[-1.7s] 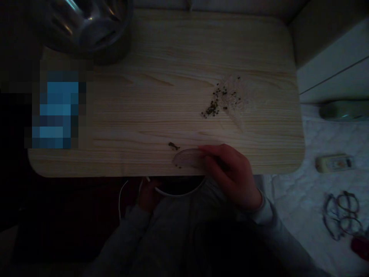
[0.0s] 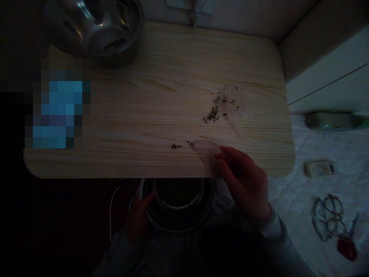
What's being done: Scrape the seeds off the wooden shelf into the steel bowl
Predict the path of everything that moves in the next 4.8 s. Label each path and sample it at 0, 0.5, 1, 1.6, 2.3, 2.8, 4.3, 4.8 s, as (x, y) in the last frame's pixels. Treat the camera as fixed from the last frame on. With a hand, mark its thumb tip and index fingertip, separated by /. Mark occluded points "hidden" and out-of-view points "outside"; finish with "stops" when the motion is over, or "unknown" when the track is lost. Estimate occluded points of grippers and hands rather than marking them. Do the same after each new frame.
clear plastic protractor: (206, 152) (225, 144) (221, 147) (218, 146) (214, 141) (209, 145) (192, 141) (190, 151)
small dark seeds: (176, 145) (176, 145) (176, 145) (176, 145) (176, 145) (176, 145) (176, 146) (170, 158)
right hand: (220, 165)/(220, 148) (239, 158)/(243, 142) (237, 157)/(238, 142) (234, 160)/(235, 144) (230, 151)/(228, 136) (226, 152)/(221, 139) (211, 148)/(203, 134) (209, 156)/(201, 143)

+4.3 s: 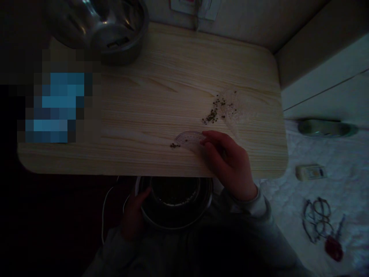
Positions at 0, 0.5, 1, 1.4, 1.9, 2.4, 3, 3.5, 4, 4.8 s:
clear plastic protractor: (191, 141) (189, 150) (189, 170) (186, 167) (196, 160) (186, 161) (183, 162) (177, 165) (161, 169) (184, 163)
steel bowl holding seeds: (174, 199) (171, 198) (172, 198) (170, 197) (171, 197) (170, 196) (170, 196) (169, 196) stops
small dark seeds: (175, 145) (168, 157) (168, 157) (168, 157) (168, 157) (168, 157) (167, 161) (165, 162) (166, 155) (168, 151)
right hand: (209, 148)/(202, 135) (207, 156)/(200, 143) (208, 174)/(197, 164) (202, 175)/(194, 163) (210, 170)/(208, 156) (202, 170)/(198, 156) (201, 171)/(194, 158) (195, 172)/(187, 160) (180, 175)/(168, 165) (198, 173)/(196, 160)

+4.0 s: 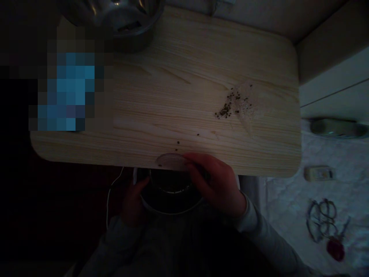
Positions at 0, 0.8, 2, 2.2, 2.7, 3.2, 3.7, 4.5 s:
clear plastic protractor: (173, 162) (195, 157) (199, 148) (202, 152) (213, 151) (224, 147) (217, 140) (200, 145)
right hand: (192, 169)/(180, 158) (209, 168)/(208, 155) (207, 159)/(204, 155) (211, 164)/(207, 160) (221, 164)/(218, 160) (232, 155)/(229, 151) (230, 153)/(231, 137) (215, 153)/(210, 139)

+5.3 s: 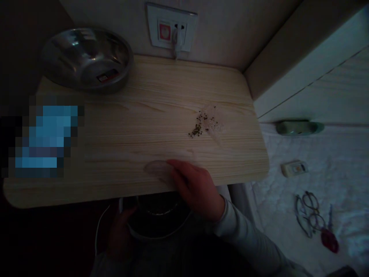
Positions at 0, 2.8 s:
clear plastic protractor: (160, 170) (202, 140)
steel bowl holding seeds: (159, 214) (181, 208)
left hand: (137, 213)/(136, 212) (158, 196)/(160, 195)
right hand: (174, 175)/(165, 163) (217, 144)/(209, 134)

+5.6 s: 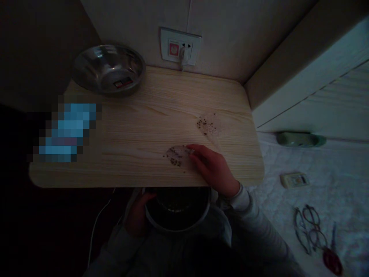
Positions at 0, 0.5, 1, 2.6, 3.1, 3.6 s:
clear plastic protractor: (179, 155) (180, 158) (176, 165) (168, 180) (176, 157) (165, 160)
steel bowl holding seeds: (176, 206) (176, 206) hidden (170, 206) (163, 204) hidden
right hand: (193, 158)/(186, 148) (193, 163)/(185, 152) (190, 168)/(182, 158) (184, 183)/(175, 172) (186, 161)/(182, 150) (178, 165)/(171, 154)

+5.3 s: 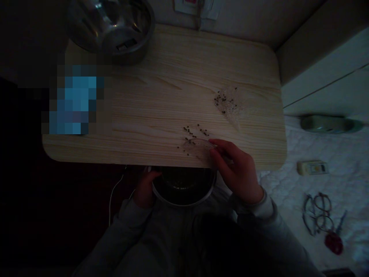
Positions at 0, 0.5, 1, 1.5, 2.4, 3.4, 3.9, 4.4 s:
clear plastic protractor: (198, 149) (200, 151) (202, 156) (196, 157) (190, 154) (208, 156) (214, 152) (226, 148)
right hand: (213, 155)/(208, 143) (215, 158)/(210, 145) (217, 161)/(212, 150) (211, 162)/(206, 150) (200, 164)/(194, 159) (218, 166)/(213, 161) (224, 161)/(219, 155) (235, 154)/(231, 148)

